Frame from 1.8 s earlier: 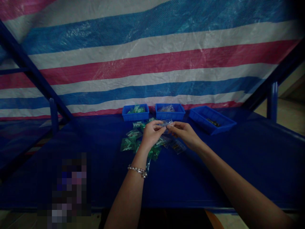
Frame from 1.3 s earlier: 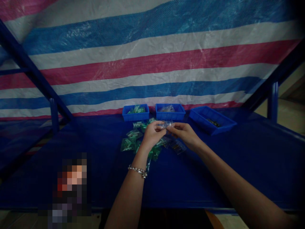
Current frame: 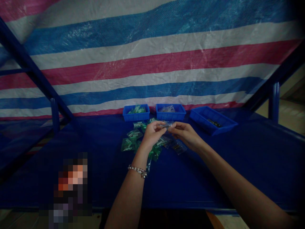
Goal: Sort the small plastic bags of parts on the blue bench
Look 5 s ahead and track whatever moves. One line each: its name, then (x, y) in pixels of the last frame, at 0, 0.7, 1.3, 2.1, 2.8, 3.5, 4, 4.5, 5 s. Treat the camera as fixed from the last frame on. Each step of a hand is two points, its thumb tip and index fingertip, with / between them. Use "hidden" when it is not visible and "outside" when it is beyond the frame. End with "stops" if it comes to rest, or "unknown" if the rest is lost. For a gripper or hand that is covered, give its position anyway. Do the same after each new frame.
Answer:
small clear bag of dark metal parts: (167, 126) (168, 126) (167, 126) (166, 127) (165, 129) (199, 146) (199, 145) (186, 138) (170, 129)
left hand: (167, 130)/(166, 125) (167, 130)/(166, 125) (165, 127)/(163, 123) (163, 126)/(161, 122) (157, 123)/(157, 121) (154, 123)/(154, 120) (155, 126)/(158, 123) (161, 127)/(163, 126) (167, 128)/(167, 129)
right hand: (169, 130)/(172, 131) (168, 130)/(171, 132) (168, 129)/(171, 131) (168, 129)/(171, 132) (168, 131)/(170, 132) (176, 106)/(175, 107) (194, 142)/(193, 136) unknown

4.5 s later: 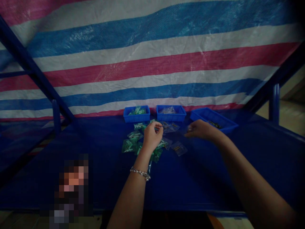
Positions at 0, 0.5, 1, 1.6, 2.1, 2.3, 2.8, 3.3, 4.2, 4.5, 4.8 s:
small clear bag of dark metal parts: (187, 139) (171, 130) (171, 132) (168, 130) (168, 130) (169, 130) stops
left hand: (161, 129)/(163, 127) (167, 130)/(168, 130) (168, 131)/(168, 132) (166, 131)/(166, 126) (167, 130)/(165, 125) (167, 131)/(166, 126) (170, 134)/(168, 126) (169, 135)/(168, 127) (167, 135)/(169, 127) (169, 135)/(169, 126) (171, 134)/(170, 129)

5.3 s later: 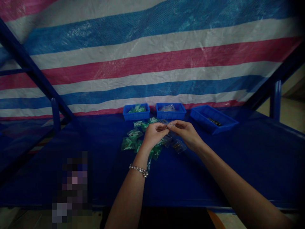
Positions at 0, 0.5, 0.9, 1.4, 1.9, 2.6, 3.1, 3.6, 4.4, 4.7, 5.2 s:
small clear bag of dark metal parts: (169, 128) (168, 124) (169, 122) (168, 123) (168, 125) (168, 126) (167, 125) (167, 126) (166, 122) (168, 124) (168, 126)
left hand: (170, 130)/(168, 130) (164, 126)/(165, 125) (159, 123)/(162, 117) (167, 127)/(166, 126) (162, 126)/(163, 124) (162, 121)/(164, 120) (162, 119)/(165, 132) (164, 120)/(166, 128) (163, 122)/(162, 124) (164, 124)/(165, 121) (163, 124)/(168, 119)
right hand: (168, 126)/(168, 127) (172, 120)/(168, 130) (169, 127)/(169, 130) (167, 128)/(169, 132) (170, 123)/(168, 127) (171, 124)/(171, 127) (172, 123)/(168, 121) (170, 126)/(165, 124) (176, 120)/(174, 120) (176, 116)/(170, 127) (171, 124)/(172, 128)

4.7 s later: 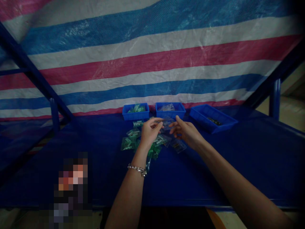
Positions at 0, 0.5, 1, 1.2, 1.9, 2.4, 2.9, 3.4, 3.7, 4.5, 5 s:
left hand: (163, 123)/(164, 121) (162, 123)/(168, 118) (167, 126)/(167, 128) (167, 127)/(166, 129) (166, 125)/(164, 127) (163, 126)/(167, 125) (162, 120)/(165, 123) (166, 125)/(165, 126) (167, 126)/(166, 127) (167, 128)/(166, 130) (164, 126)/(165, 124)
right hand: (175, 116)/(170, 126) (170, 124)/(171, 128) (169, 124)/(171, 129) (169, 125)/(170, 129) (174, 118)/(171, 123) (170, 122)/(168, 127) (170, 124)/(172, 126) (170, 124)/(170, 127) (169, 126)/(170, 127) (168, 126)/(169, 128) (171, 121)/(169, 125)

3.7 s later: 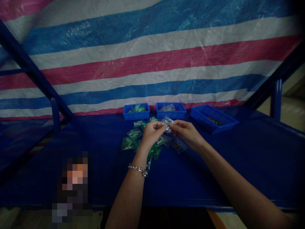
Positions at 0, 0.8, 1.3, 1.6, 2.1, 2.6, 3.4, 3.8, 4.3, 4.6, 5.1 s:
small clear bag of dark metal parts: (167, 124) (166, 124) (167, 124) (167, 125) (167, 125) (172, 112) hidden hidden hidden hidden hidden
small clear bag of dark metal parts: (179, 146) (179, 146) (179, 146) (179, 146) (179, 146) (179, 146) (179, 146) (179, 146) (179, 147) (179, 147) (171, 131)
left hand: (167, 126)/(166, 127) (168, 129)/(167, 130) (164, 126)/(165, 124) (164, 125)/(167, 123) (156, 122)/(163, 115) (156, 122)/(161, 115) (155, 126)/(160, 122) (155, 126)/(161, 123) (155, 127)/(161, 125) (156, 127)/(162, 125) (168, 126)/(165, 125)
right hand: (169, 126)/(170, 127) (169, 126)/(169, 128) (171, 121)/(170, 125) (174, 118)/(170, 128) (171, 125)/(171, 127) (174, 110)/(175, 113) (168, 136)/(170, 131) (169, 145)/(172, 140) (174, 148)/(175, 141) (174, 147)/(177, 144) (167, 131)/(176, 133)

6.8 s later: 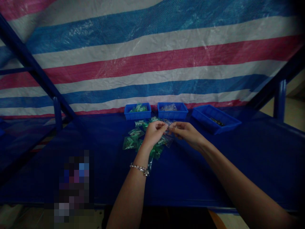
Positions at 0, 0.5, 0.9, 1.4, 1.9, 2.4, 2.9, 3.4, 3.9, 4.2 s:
left hand: (168, 126)/(167, 128) (168, 128)/(168, 128) (167, 125)/(166, 126) (169, 125)/(167, 129) (167, 123)/(165, 125) (171, 127)/(170, 126) (165, 123)/(167, 119) (171, 125)/(169, 128) stops
right hand: (169, 130)/(169, 130) (169, 130)/(170, 132) (168, 128)/(168, 130) (168, 128)/(170, 131) (170, 124)/(171, 130) (178, 115)/(170, 129) (171, 125)/(174, 130) stops

